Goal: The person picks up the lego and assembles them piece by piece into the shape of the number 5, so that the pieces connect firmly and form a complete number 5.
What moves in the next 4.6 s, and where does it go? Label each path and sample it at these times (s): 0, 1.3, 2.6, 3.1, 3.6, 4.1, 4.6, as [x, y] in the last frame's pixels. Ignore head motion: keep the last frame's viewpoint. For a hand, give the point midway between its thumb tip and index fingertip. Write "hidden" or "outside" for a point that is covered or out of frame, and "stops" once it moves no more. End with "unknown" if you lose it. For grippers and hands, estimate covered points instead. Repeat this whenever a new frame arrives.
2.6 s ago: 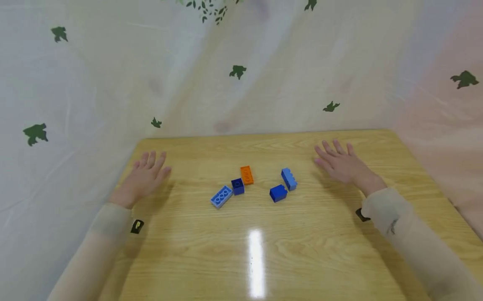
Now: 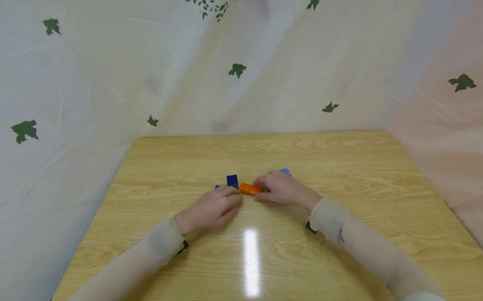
orange rectangular lego brick: [251, 190] [252, 199] stops
dark blue square lego brick: [276, 196] [276, 196] [278, 193] [278, 193] [276, 193] [267, 191] [266, 193]
left hand: [242, 204] [246, 201] [250, 199] stops
right hand: [254, 191] [256, 193] [270, 192] [279, 192] [277, 195] [268, 192] [264, 194]

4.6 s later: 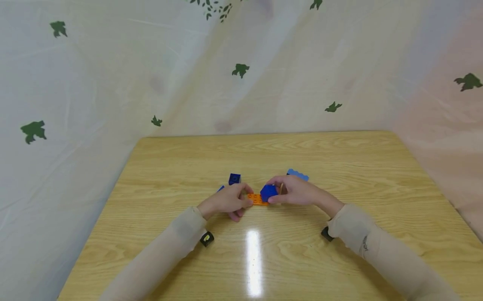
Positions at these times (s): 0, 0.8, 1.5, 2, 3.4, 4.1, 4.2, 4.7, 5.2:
light blue rectangular lego brick: [298, 175] [298, 175] [298, 175] [298, 175] [298, 175] [296, 179] [296, 179] [292, 183] [288, 183]
right hand: [268, 194] [266, 193] [266, 194] [264, 195] [304, 170] [302, 176] [301, 176] [299, 181] [295, 181]

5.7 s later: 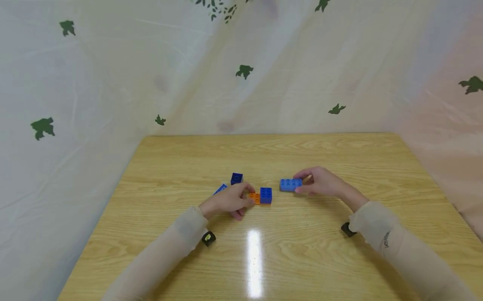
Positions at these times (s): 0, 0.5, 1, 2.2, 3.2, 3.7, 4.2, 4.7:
light blue rectangular lego brick: [291, 185] [281, 179] [263, 185] [261, 189] stops
left hand: [256, 198] [259, 187] [259, 183] [257, 190] stops
right hand: [295, 185] [286, 181] [268, 186] [267, 189] stops

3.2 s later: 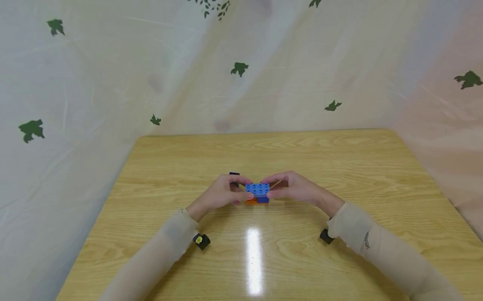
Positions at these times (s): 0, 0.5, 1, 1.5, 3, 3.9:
left hand: [253, 191] [254, 190] [255, 190] [253, 190] [240, 177] [238, 182]

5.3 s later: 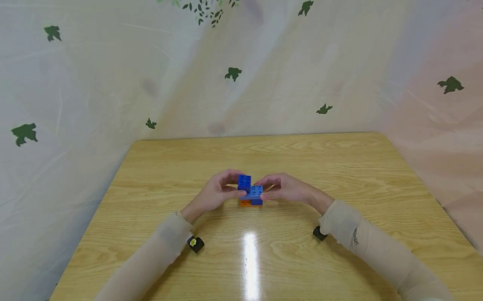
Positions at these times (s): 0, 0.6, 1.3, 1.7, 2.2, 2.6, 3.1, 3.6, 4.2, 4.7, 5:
left hand: [246, 185] [247, 187] [247, 186] [247, 186] [247, 186] [247, 186] [247, 188] [248, 188] [249, 188] [242, 188] [227, 187]

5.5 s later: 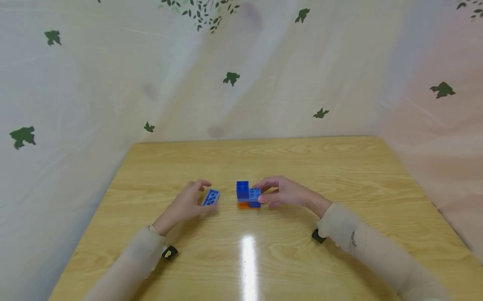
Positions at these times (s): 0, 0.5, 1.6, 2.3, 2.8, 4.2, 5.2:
light blue rectangular lego brick: [211, 199] [211, 199] [214, 196] [215, 189] [221, 197] [246, 193] [249, 184]
left hand: [215, 195] [219, 197] [216, 193] [217, 183] [223, 190] [241, 192] [246, 185]

